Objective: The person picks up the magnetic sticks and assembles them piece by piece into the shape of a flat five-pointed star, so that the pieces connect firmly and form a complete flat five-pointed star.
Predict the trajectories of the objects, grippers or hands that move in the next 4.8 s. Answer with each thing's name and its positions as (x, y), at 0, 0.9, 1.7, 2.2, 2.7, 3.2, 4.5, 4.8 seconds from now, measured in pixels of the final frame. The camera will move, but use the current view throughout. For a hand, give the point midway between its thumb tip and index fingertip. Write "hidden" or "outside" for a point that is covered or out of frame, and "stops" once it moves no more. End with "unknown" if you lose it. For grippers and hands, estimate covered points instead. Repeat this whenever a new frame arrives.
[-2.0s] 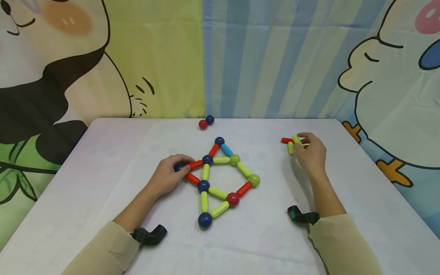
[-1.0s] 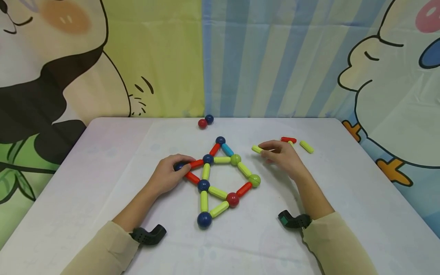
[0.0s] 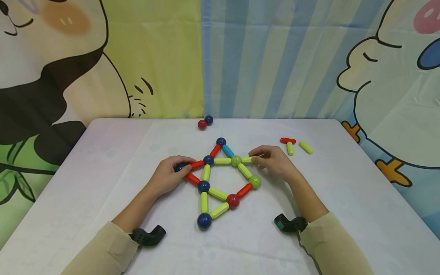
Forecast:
lime green magnetic stick: (290, 149) hidden (289, 148) (286, 147) (275, 154) (264, 171) (260, 169) (259, 171)
right hand: (250, 157) (268, 144) (285, 149) (288, 146) (275, 152) (263, 167) (261, 156) (256, 135)

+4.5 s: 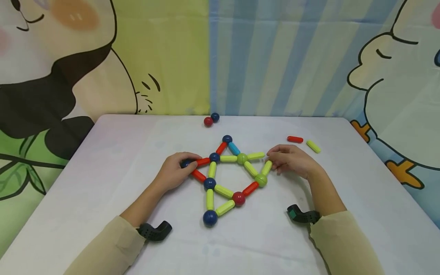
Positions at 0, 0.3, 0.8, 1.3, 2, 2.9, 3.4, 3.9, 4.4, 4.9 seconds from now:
red magnetic ball: (208, 121) (208, 121) (208, 121) (208, 121) (210, 124) (213, 120) (225, 112) (244, 111) (257, 126) (273, 139)
right hand: (267, 155) (263, 133) (231, 119) (215, 120) (208, 123) (210, 121) (222, 112) (240, 111) (254, 125) (269, 137)

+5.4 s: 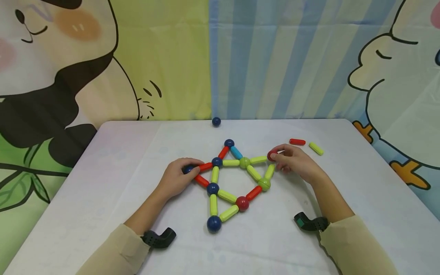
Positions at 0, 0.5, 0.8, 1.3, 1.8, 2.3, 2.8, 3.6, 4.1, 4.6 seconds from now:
magnetic stick-and-ball star frame: (234, 180) (235, 180) (236, 180) (236, 181) (236, 180) (235, 180) (235, 178) (236, 175) (233, 171) (234, 172)
lime green magnetic stick: (258, 160) (258, 160) (258, 160) (258, 160) (258, 160) (258, 162) (250, 156) (237, 149) (229, 146) (229, 146)
lime green magnetic stick: (269, 172) (269, 172) (269, 172) (269, 172) (269, 172) (268, 171) (261, 162) (250, 151) (241, 146) (241, 146)
red magnetic ball: (272, 156) (272, 159) (272, 160) (273, 161) (272, 161) (271, 160) (262, 152) (244, 142) (234, 138) (234, 138)
right hand: (269, 155) (269, 159) (270, 160) (271, 165) (269, 161) (269, 160) (265, 165) (257, 161) (258, 157) (292, 141)

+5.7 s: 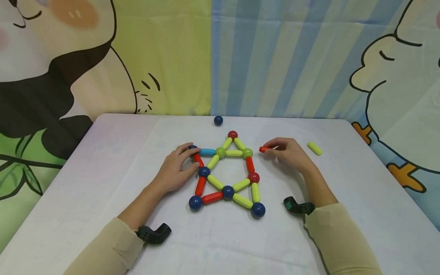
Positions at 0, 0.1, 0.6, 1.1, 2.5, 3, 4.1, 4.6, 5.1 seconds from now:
lime green magnetic stick: (315, 148) (315, 148) (315, 148) (315, 148) (315, 148) (315, 148) (285, 154) (270, 166) (267, 170)
right hand: (263, 150) (262, 151) (258, 154) (259, 156) (315, 139) (317, 150) (284, 154) (270, 166) (267, 170)

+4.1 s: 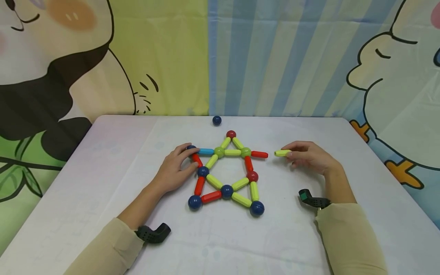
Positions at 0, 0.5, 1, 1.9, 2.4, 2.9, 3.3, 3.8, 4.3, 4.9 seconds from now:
lime green magnetic stick: (283, 153) (269, 165) (265, 169) stops
dark blue magnetic ball: (217, 121) (217, 121) (217, 121) (217, 121) (217, 121) (217, 121) (217, 121) (219, 122) (222, 113) (247, 110)
right hand: (283, 153) (269, 165) (265, 169) (267, 152) (257, 128) (232, 118) (221, 118) (215, 122) (219, 112) (244, 108)

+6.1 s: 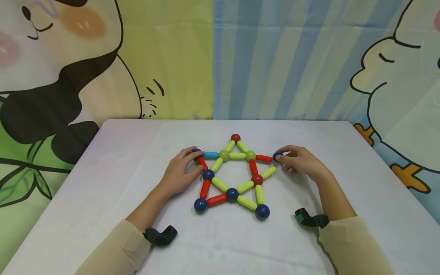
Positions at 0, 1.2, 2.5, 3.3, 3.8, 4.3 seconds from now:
right hand: (275, 156) (271, 166) (268, 164) (268, 163) (268, 159) (253, 177)

